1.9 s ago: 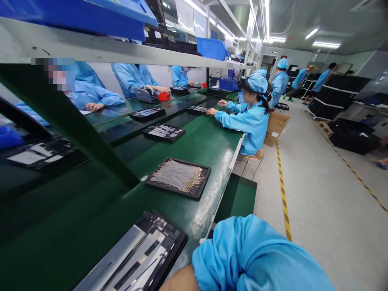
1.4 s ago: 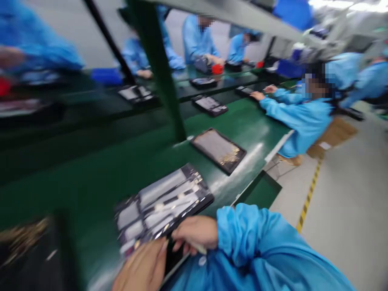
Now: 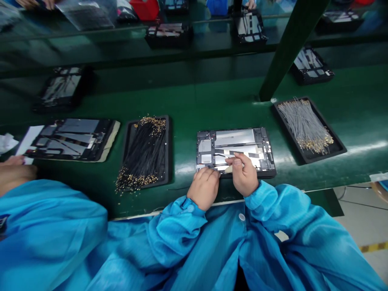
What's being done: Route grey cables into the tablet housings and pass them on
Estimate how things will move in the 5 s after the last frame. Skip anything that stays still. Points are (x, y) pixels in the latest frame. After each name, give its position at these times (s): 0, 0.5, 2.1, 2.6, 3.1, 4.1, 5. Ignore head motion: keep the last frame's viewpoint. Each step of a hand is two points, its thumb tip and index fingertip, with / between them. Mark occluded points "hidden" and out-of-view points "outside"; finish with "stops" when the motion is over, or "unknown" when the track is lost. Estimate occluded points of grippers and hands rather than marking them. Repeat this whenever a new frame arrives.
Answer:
cream plastic pry tool: (229, 169) hidden hidden hidden hidden hidden (273, 179)
thin grey cable: hidden hidden hidden hidden hidden (233, 197) (243, 163)
thin black cable: (221, 162) (216, 160) hidden (227, 140) stops
left hand: (218, 176)/(219, 174) (217, 178)/(219, 175) (219, 184)/(219, 183) (213, 176)/(218, 180) (215, 176)/(219, 181) (247, 208)/(251, 205) (247, 173)/(247, 173)
right hand: (233, 163)/(233, 155) (218, 159)/(216, 162) (210, 161)/(210, 158) unknown

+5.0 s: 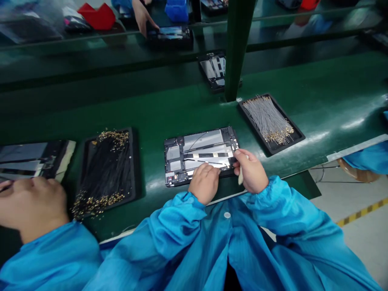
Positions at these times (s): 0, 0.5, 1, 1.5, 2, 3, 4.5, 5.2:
cream plastic pry tool: (241, 175) (229, 165) (228, 165) (232, 162) (228, 165) stops

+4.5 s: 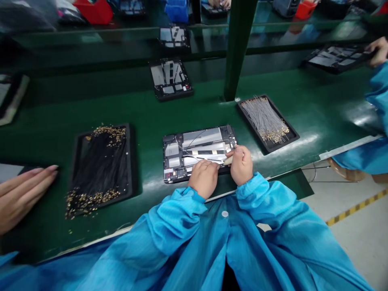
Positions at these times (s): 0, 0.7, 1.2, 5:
right hand: (236, 150)/(233, 148) (231, 152)/(230, 149) (217, 157)/(215, 157) (193, 196)/(192, 192)

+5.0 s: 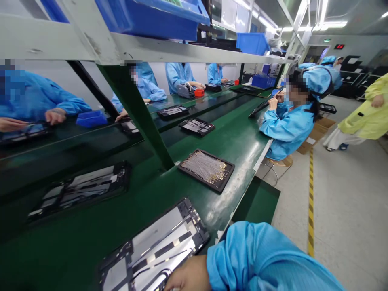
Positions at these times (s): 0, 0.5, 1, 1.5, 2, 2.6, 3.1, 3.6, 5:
cream plastic pry tool: hidden hidden hidden outside (155, 281) outside (148, 288) (148, 288) (152, 272)
thin black cable: hidden (157, 286) outside outside (152, 272) (149, 277) (150, 276) (151, 276) (148, 241)
right hand: outside outside outside outside (152, 261)/(151, 252) (147, 275)/(143, 269) (149, 272)/(146, 266) (149, 270)/(147, 265) (145, 246)/(148, 248)

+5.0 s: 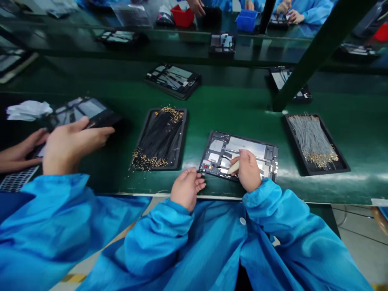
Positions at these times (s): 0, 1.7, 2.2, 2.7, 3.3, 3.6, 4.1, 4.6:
cream plastic pry tool: (234, 167) hidden hidden hidden hidden (268, 213) (268, 183) (264, 183)
thin grey cable: hidden (312, 152) (265, 166) (228, 190) (227, 185) (231, 160) (242, 169) (241, 169)
right hand: (243, 150)/(237, 152) (319, 162)/(313, 165) (272, 178)/(269, 186) (242, 205)/(238, 207) (242, 202)/(241, 208) (255, 183)/(251, 190) (281, 177)/(277, 170) (271, 181)/(266, 174)

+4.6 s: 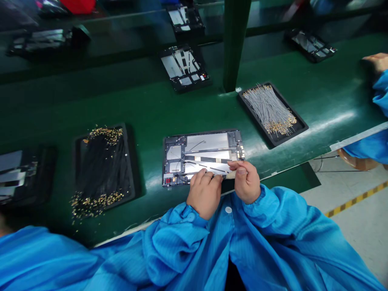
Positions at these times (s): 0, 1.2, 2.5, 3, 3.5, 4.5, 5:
open tablet housing: (203, 157) (208, 159) (53, 92) stops
open tablet housing: (184, 66) (184, 66) (146, 52) outside (190, 151) stops
cream plastic pry tool: (231, 175) (257, 180) hidden hidden (218, 199) (208, 172) (214, 184)
thin black cable: hidden hidden hidden hidden hidden (96, 163) (185, 191)
left hand: (219, 181)/(220, 177) (159, 162)/(163, 166) (130, 80)/(142, 88) (121, 74)/(125, 80) (145, 150)/(145, 148) (111, 163)/(117, 165) (173, 198)/(179, 193)
right hand: (237, 170)/(232, 164) (239, 157)/(239, 167) unknown

